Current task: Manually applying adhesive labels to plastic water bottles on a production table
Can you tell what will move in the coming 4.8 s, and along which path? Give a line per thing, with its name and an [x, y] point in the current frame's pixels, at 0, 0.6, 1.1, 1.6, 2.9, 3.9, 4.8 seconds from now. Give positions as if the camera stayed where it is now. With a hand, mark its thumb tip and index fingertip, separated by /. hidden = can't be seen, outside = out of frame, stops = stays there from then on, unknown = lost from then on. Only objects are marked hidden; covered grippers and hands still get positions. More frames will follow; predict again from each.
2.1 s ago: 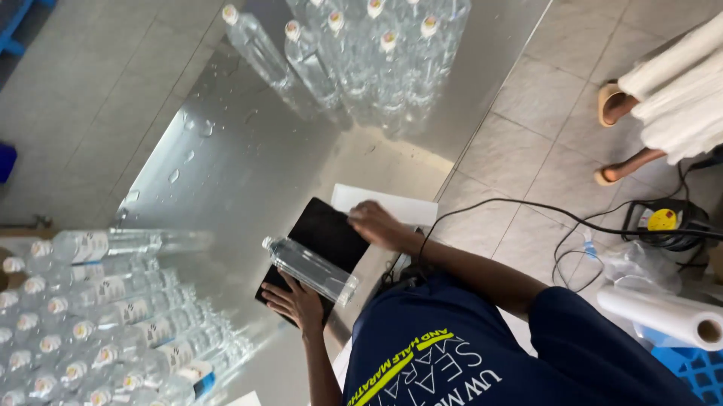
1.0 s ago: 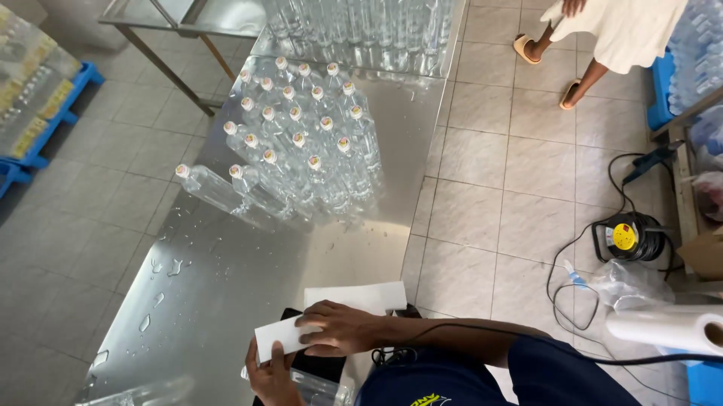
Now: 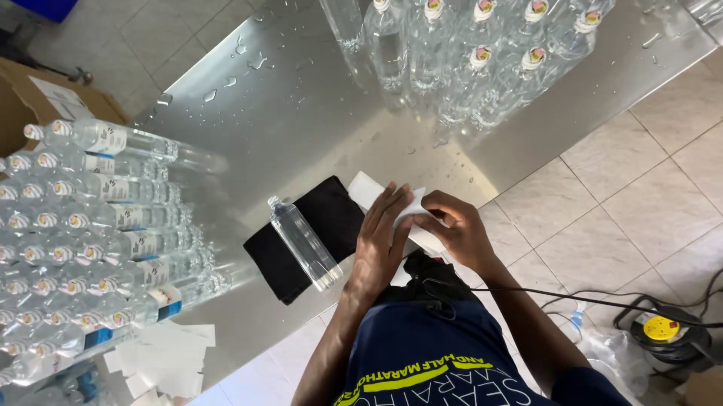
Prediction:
adhesive bottle label: [418, 220] [336, 280] [263, 338] [293, 286] [274, 339] [284, 317] [296, 294]
small white backing paper piece: hidden [319, 266] [247, 306] [188, 349] hidden hidden hidden
left hand: [412, 218]/[413, 194] [316, 266]/[334, 253] [234, 301]/[246, 290] [188, 345]/[176, 341] [254, 342]/[260, 331] [271, 340]/[267, 314] [255, 311]/[260, 289]
right hand: [414, 220]/[421, 216] [348, 285]/[332, 270] [270, 337]/[260, 324] [304, 284]/[314, 275] [279, 346]/[282, 343] [292, 328]/[289, 324] [300, 309]/[308, 283]

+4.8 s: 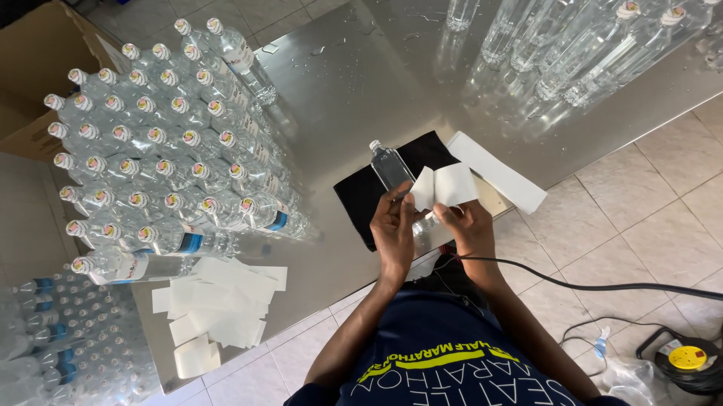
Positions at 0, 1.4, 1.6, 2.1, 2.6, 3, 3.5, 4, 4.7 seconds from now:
adhesive bottle label: [452, 185] [448, 183] [448, 179] [456, 187] [458, 185] [457, 186] [477, 185] [475, 167] [465, 147]
long white backing paper strip: [423, 188] [400, 182] [407, 177] [398, 186] [401, 186] [406, 191] [353, 220] [178, 305] [223, 275]
left hand: [408, 198]/[408, 183] [399, 198]/[412, 210] [438, 213]/[429, 203] [396, 189]/[411, 206] [425, 211]/[426, 224] [423, 195]/[437, 203] [354, 225]/[370, 229] [207, 317]/[216, 327] [305, 255]/[316, 250]
right hand: [439, 212]/[444, 192] [432, 202]/[437, 191] [433, 200]/[440, 191] [452, 195]/[455, 196] [450, 199]/[451, 191] [443, 196]/[446, 186] [486, 189]/[487, 178] [500, 169]/[496, 158] [471, 172]/[465, 175]

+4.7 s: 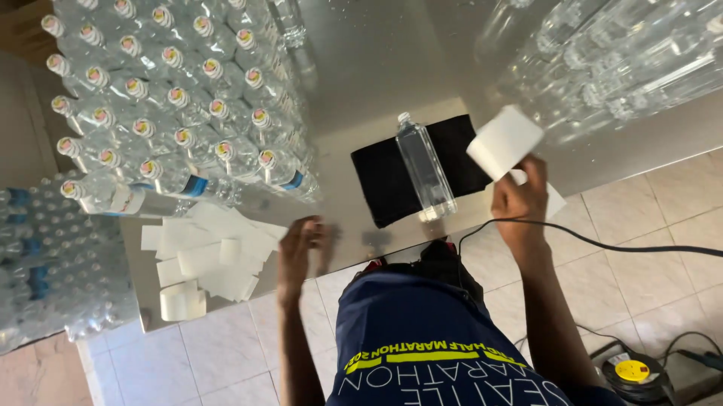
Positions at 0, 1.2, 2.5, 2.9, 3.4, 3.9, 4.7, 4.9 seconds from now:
clear plastic water bottle: [425, 167] [425, 167] [425, 167] [425, 167] [425, 167] [422, 166] [455, 128] [472, 122]
adhesive bottle label: [505, 142] [425, 134] [418, 136] [417, 137] [418, 137] [411, 143] [439, 118] [458, 119]
left hand: [309, 221]/[320, 217] [423, 130]/[423, 136] [405, 129]/[395, 150] [403, 128]/[388, 157] [403, 130]/[391, 154] [409, 124]/[403, 154] [401, 119]/[415, 115] [416, 116]/[429, 119]
right hand: [504, 171]/[497, 172] [441, 179]/[430, 159] [434, 131]/[438, 136] [432, 130]/[437, 134] [432, 129]/[436, 136] [427, 138]/[443, 128] [490, 121]/[491, 88] [474, 139]/[503, 70]

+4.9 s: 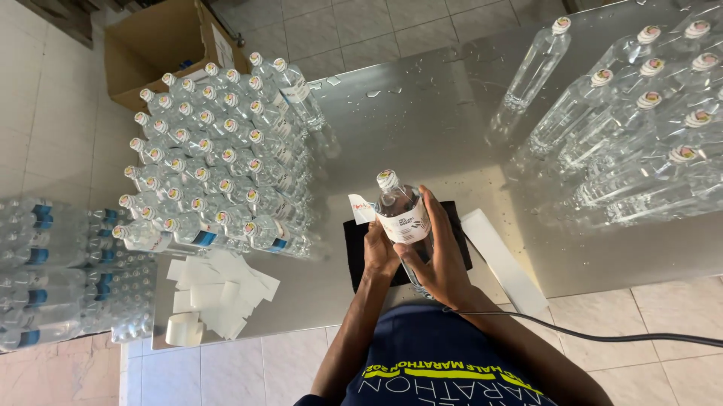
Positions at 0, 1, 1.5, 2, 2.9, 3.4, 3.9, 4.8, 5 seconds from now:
clear plastic water bottle: [407, 228] [460, 223] [428, 256] [403, 254] [317, 130] [302, 124] stops
clear plastic water bottle: [535, 65] [535, 65] [535, 65] [535, 65] [535, 65] [535, 65] [535, 65] [423, 226] [424, 235]
adhesive bottle label: [403, 221] [441, 219] [440, 251] hidden hidden hidden hidden hidden hidden
left hand: [382, 208]/[393, 212] [465, 273]/[433, 214] [442, 314]/[427, 247] [423, 278]/[404, 225] [304, 185]/[343, 190] unknown
right hand: [396, 246]/[424, 193] [424, 254]/[433, 219] [424, 253]/[421, 215] [417, 290]/[407, 229] [318, 152]/[333, 139] [319, 154]/[332, 125] [522, 80]/[595, 47] [425, 209]/[439, 189] [418, 216]/[441, 197]

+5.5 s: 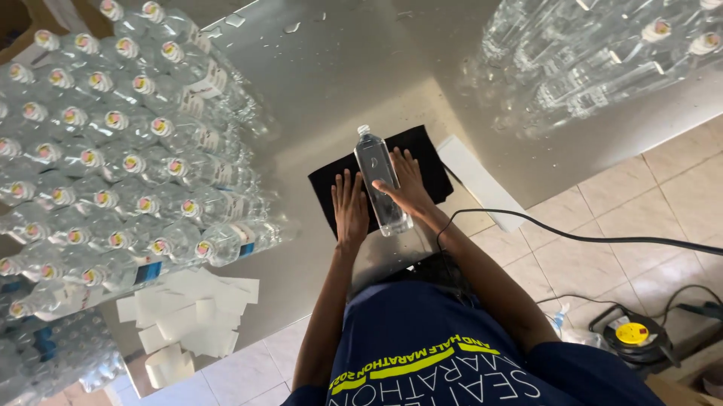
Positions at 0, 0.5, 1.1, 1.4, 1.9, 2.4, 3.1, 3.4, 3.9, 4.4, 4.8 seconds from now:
clear plastic water bottle: [382, 183] [363, 190] [351, 189] [356, 185] [362, 182] stops
black folded cloth: [381, 183] [381, 183] [381, 183] [381, 183] [381, 183] [353, 186] [427, 166] [468, 154] [469, 152] [463, 159] [458, 164]
stack of white labels: [481, 183] [476, 171] [483, 173] [488, 179] [498, 178] [605, 211] [679, 131] [651, 106] [643, 106] [646, 114] [646, 114]
left hand: [365, 191]/[360, 171] [374, 184]/[353, 166] [363, 184]/[355, 170] [364, 186]/[356, 171] [419, 179]/[410, 160] [416, 168]/[406, 148] [491, 139]/[477, 121] [544, 134]/[521, 112] [457, 167]/[444, 151] [458, 168]/[452, 149] [459, 174]/[450, 153]
right hand: [372, 180]/[391, 151] [465, 187]/[470, 168] [462, 191]/[478, 159] [463, 189]/[478, 163] [496, 189]/[504, 174] [598, 211]/[602, 208] [662, 130]/[660, 133] [640, 109]/[659, 106] [620, 113]/[670, 94] [516, 151]/[513, 137] [488, 157]/[487, 153]

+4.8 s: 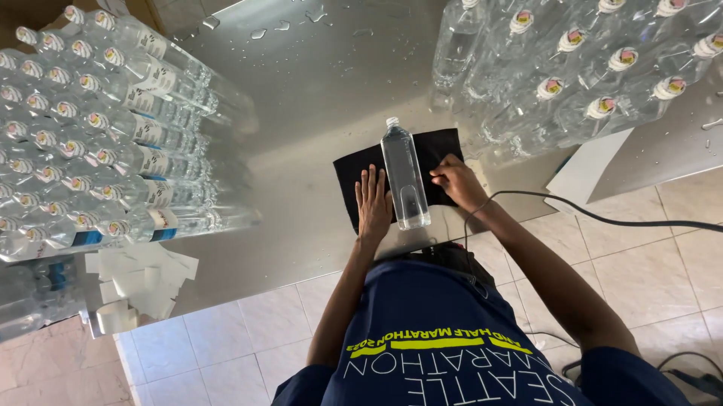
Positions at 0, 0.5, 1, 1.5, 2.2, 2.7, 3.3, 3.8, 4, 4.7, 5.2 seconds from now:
adhesive bottle label: hidden hidden hidden hidden [557, 177] [459, 159] [456, 188] [523, 197] [542, 212] [460, 218] [480, 158]
small white backing paper piece: hidden hidden hidden hidden hidden hidden hidden hidden hidden [405, 202] [208, 263]
left hand: [391, 191]/[384, 170] [394, 194]/[383, 171] [394, 195]/[383, 171] [382, 190]/[380, 174] [498, 198]/[507, 173] [432, 163]/[426, 140] [462, 187]/[453, 154] [522, 197]/[533, 170] [530, 189]/[543, 174] [394, 196]/[402, 187] [203, 268]/[204, 265]
right hand: [427, 179]/[428, 175] [407, 193]/[424, 167] [401, 193]/[420, 160] [524, 188]/[534, 180] [547, 178]/[545, 177] [473, 160]/[476, 132] [468, 189]/[464, 168] [518, 196]/[517, 186] [530, 199]/[528, 189] [469, 208]/[456, 200] [471, 132]/[478, 120]

